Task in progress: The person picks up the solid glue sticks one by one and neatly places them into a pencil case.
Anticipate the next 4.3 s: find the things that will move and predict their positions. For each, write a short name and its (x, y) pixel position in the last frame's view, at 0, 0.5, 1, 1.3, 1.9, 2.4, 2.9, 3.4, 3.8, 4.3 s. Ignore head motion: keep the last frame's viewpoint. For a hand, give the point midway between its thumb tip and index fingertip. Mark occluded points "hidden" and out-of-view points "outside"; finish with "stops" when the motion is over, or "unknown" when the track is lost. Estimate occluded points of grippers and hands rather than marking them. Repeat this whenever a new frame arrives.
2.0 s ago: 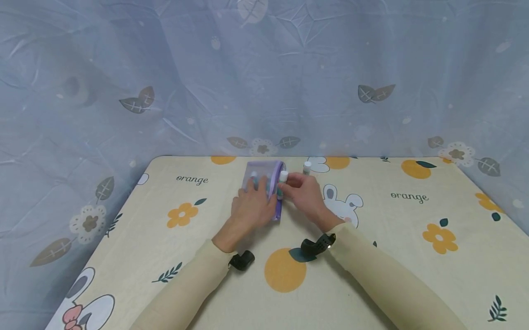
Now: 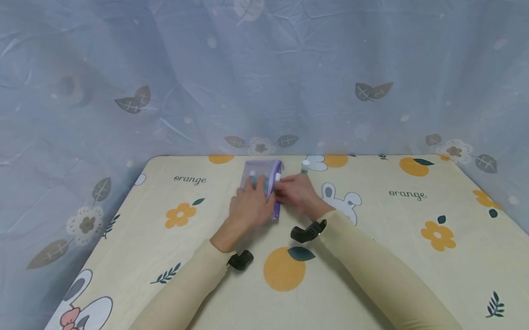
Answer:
right hand: (272, 185) (272, 184) (275, 183) (276, 182) (279, 174) (281, 170) (283, 168) (283, 164) (285, 160) (292, 154)

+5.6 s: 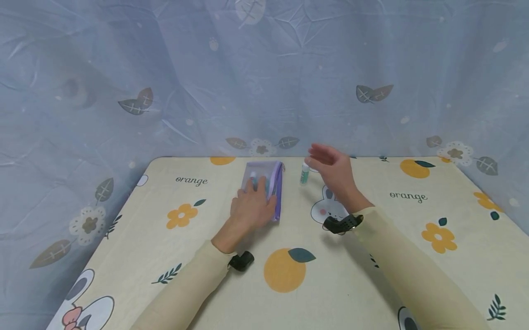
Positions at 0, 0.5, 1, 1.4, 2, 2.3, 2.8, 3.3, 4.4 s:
right hand: (309, 152) (306, 158) (303, 164) (301, 170) (301, 170) (302, 170) (302, 170) (304, 166) (305, 159)

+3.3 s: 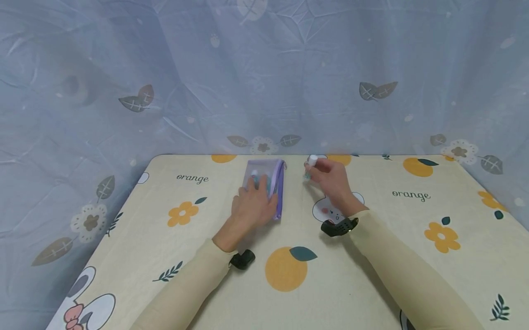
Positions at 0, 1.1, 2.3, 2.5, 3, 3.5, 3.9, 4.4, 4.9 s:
green glue stick with white cap: (310, 167) (311, 163) (308, 166) (304, 167) (299, 170) (294, 172) (289, 177) (285, 180) (284, 181)
right hand: (306, 165) (307, 158) (303, 162) (301, 164) (295, 166) (290, 169) (286, 172) (283, 173) (282, 176)

